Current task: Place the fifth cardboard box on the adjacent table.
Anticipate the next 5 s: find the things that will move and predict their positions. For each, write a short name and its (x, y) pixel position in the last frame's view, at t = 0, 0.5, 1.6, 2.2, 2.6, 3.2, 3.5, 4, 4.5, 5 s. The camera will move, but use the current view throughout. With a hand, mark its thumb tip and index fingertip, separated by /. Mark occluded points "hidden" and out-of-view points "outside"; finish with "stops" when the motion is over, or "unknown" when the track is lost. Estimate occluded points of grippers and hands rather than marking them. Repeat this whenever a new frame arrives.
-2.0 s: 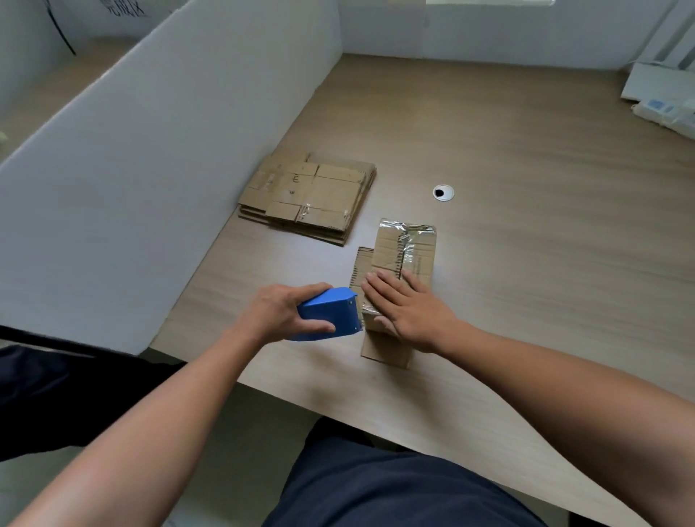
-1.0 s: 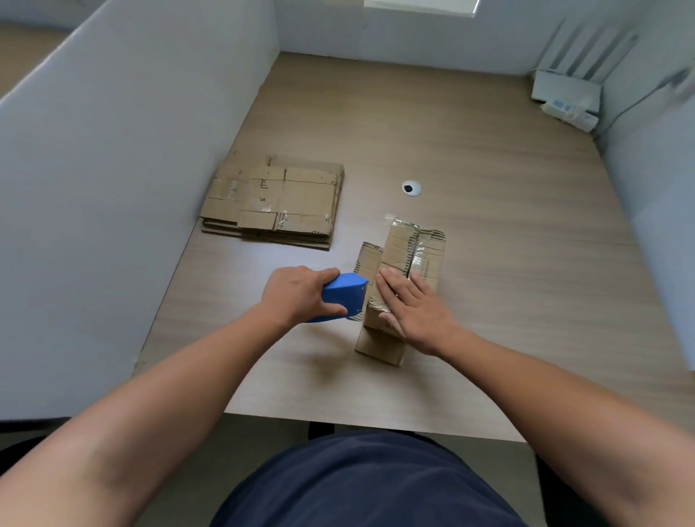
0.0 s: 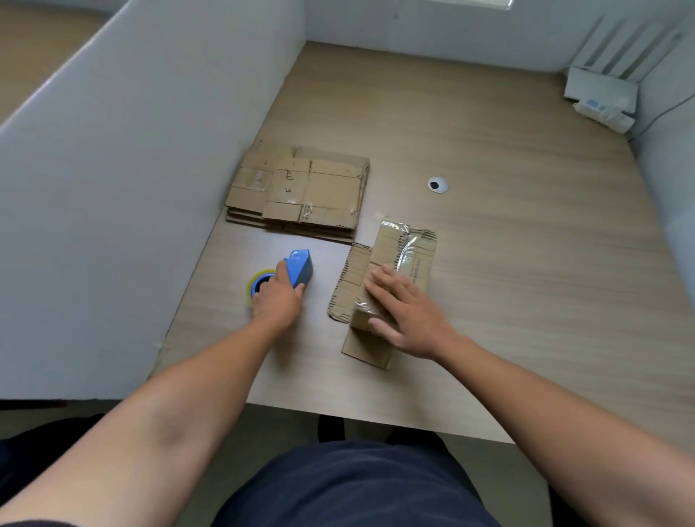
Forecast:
cardboard box with red stamp: (391, 285) (399, 280) (417, 277) (422, 260) (420, 277) (448, 303) (590, 381) outside outside outside
left hand: (300, 285)/(281, 266) (373, 280)/(370, 265) (406, 276)/(386, 259) (387, 267)/(395, 252) (400, 290)/(423, 277) (411, 289)/(407, 252) (533, 334)/(569, 330) outside outside outside
right hand: (372, 315)/(370, 277) (409, 296)/(437, 280) (420, 281)/(444, 267) (447, 279)/(463, 264) (445, 277)/(445, 273) (479, 319)/(478, 311) (617, 409)/(614, 391) outside outside outside

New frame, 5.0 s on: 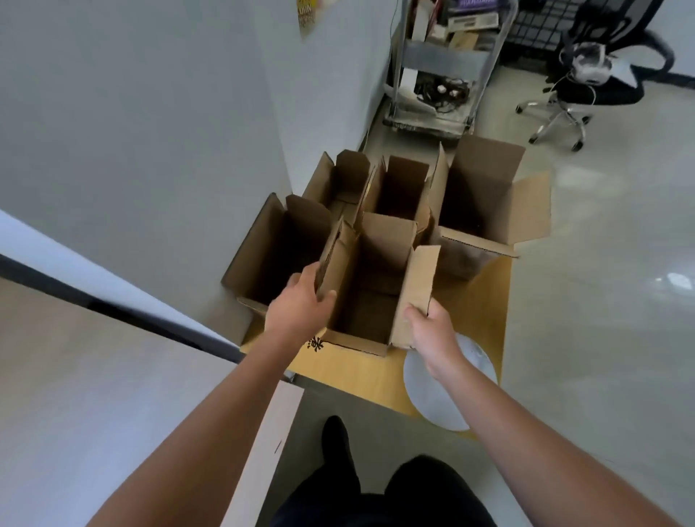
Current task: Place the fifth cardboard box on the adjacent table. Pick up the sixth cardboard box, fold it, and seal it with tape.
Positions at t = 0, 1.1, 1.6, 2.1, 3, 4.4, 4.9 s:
left hand: (333, 289)/(317, 259) (226, 391)/(199, 365) outside unknown
right hand: (407, 304)/(410, 295) (269, 373)/(250, 333) outside unknown

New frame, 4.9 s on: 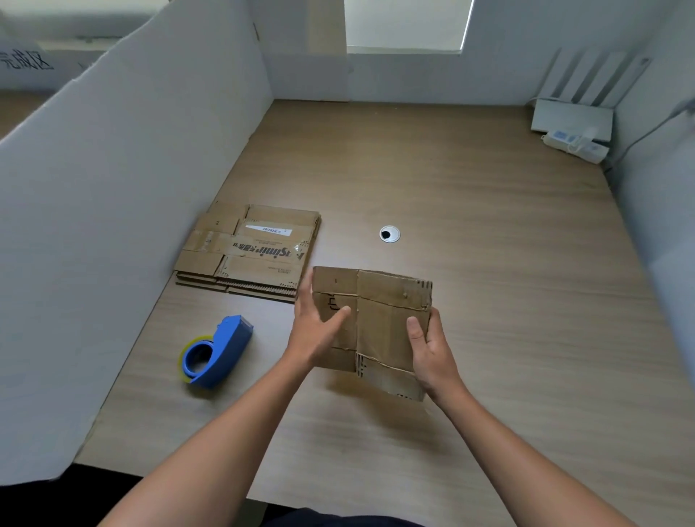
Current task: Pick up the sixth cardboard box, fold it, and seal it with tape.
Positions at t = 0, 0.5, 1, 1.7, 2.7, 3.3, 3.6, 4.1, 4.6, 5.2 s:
blue tape dispenser: (217, 353) (217, 353) (217, 353) (217, 353) (217, 353) (243, 338) (271, 327) (303, 342) (304, 345) (303, 349)
small plain cardboard box: (371, 329) (376, 327) (377, 332) (373, 354) (344, 343) (330, 359) (339, 380) (341, 373) (342, 378) (342, 380)
left hand: (348, 307)/(314, 270) (340, 292)/(340, 271) (355, 302)/(342, 271) (342, 338)/(346, 305) (256, 328)/(208, 316) (252, 348)/(236, 323) (277, 340)/(263, 309) (310, 365)/(308, 319) (310, 369)/(312, 325) (308, 374)/(314, 330)
right hand: (408, 315)/(410, 303) (408, 324)/(407, 309) (401, 315)/(408, 283) (384, 369)/(395, 327) (350, 352)/(355, 314) (334, 389)/(337, 338) (343, 402)/(344, 352) (348, 376)/(348, 338) (343, 355)/(334, 341) (340, 351)/(324, 340)

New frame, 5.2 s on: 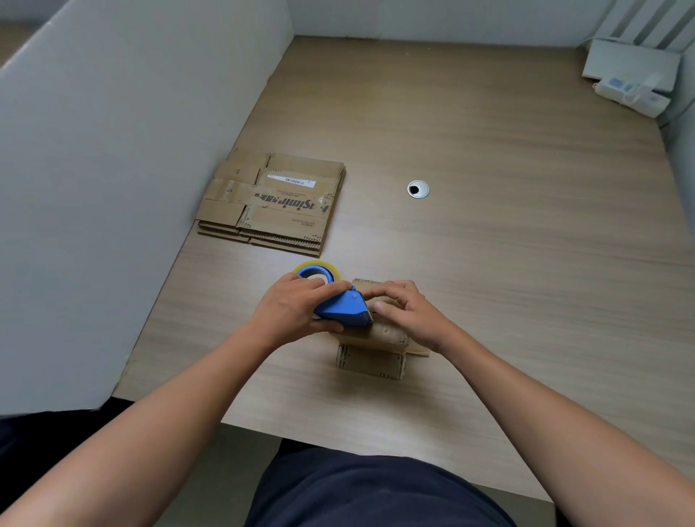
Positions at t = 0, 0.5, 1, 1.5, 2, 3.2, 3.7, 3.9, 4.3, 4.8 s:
blue tape dispenser: (333, 300) (335, 300) (337, 301) (338, 304) (341, 307) (345, 307) (342, 309) (310, 293) (286, 292) (298, 296)
small plain cardboard box: (374, 331) (373, 330) (374, 330) (380, 330) (380, 330) (383, 330) (377, 333) (371, 327) (362, 324) (356, 323)
left hand: (338, 324)/(345, 281) (339, 323)/(344, 281) (338, 328)/(345, 283) (336, 329)/(350, 286) (340, 329)/(351, 286) (345, 330)/(353, 287) (342, 331)/(350, 286) (322, 308)/(322, 270) (297, 302)/(306, 279) (313, 308)/(308, 283)
right hand: (373, 303)/(358, 291) (370, 297)/(364, 293) (370, 294)/(366, 296) (421, 323)/(421, 324) (423, 319)/(421, 322) (415, 317)/(419, 302) (393, 299)/(407, 277) (390, 300)/(407, 277) (370, 305)/(405, 276) (366, 306)/(379, 276)

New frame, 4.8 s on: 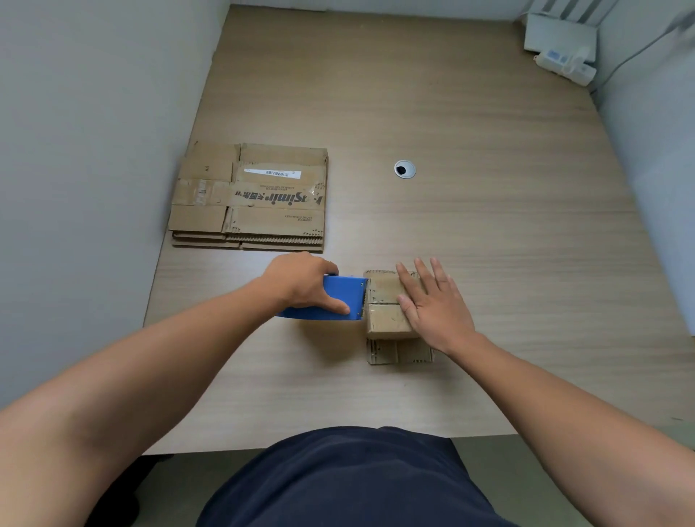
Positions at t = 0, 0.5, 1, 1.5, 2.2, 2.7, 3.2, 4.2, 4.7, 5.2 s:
blue tape dispenser: (329, 298) (310, 294) (309, 277) (373, 282) (381, 282) (341, 305) (348, 304) (347, 296) (345, 291) (330, 278)
small plain cardboard box: (397, 314) (396, 319) (411, 300) (422, 305) (422, 300) (422, 300) (422, 300) (420, 289) (421, 283) (416, 281)
left hand: (347, 307)/(331, 282) (325, 298)/(299, 282) (324, 284)/(304, 252) (377, 306)/(376, 265) (380, 305)/(391, 264) (343, 319)/(354, 279) (358, 317)/(364, 278) (358, 308)/(364, 273) (356, 302)/(361, 268) (340, 288)/(343, 251)
right hand: (403, 296)/(403, 262) (362, 302)/(386, 283) (383, 308)/(404, 277) (417, 303)/(414, 280) (424, 287)/(423, 287) (437, 339)/(434, 338) (437, 339)/(432, 338) (400, 313)/(404, 284) (391, 307)/(395, 266) (386, 305)/(397, 270)

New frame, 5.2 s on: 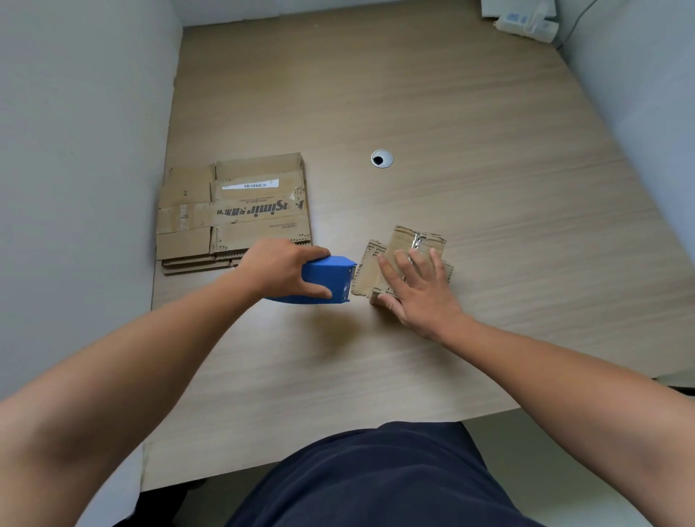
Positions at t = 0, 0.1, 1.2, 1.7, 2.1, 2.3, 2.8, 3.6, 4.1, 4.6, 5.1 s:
blue tape dispenser: (320, 279) (326, 277) (317, 259) (320, 260) (323, 258) (323, 261) (324, 263) (318, 253) (323, 271) (328, 266) (350, 270)
small plain cardboard box: (407, 267) (408, 266) (403, 271) (403, 271) (404, 271) (405, 272) (408, 277) (390, 301) (390, 289) (388, 264) (392, 262)
left hand: (332, 287)/(330, 250) (336, 284)/(329, 253) (327, 260)/(305, 242) (332, 263)/(308, 245) (335, 261)/(311, 243) (334, 263)/(310, 245) (336, 265)/(311, 244) (330, 255)/(310, 225) (334, 278)/(329, 237) (337, 277)/(332, 235) (354, 286)/(354, 241)
right hand: (382, 296)/(388, 260) (383, 297)/(393, 260) (398, 300)/(364, 297) (374, 334)/(369, 313) (376, 313)/(370, 287) (374, 314)/(380, 300) (381, 310)/(381, 270) (386, 304)/(398, 259) (371, 316)/(374, 267) (411, 286)/(375, 274) (382, 267)/(380, 253)

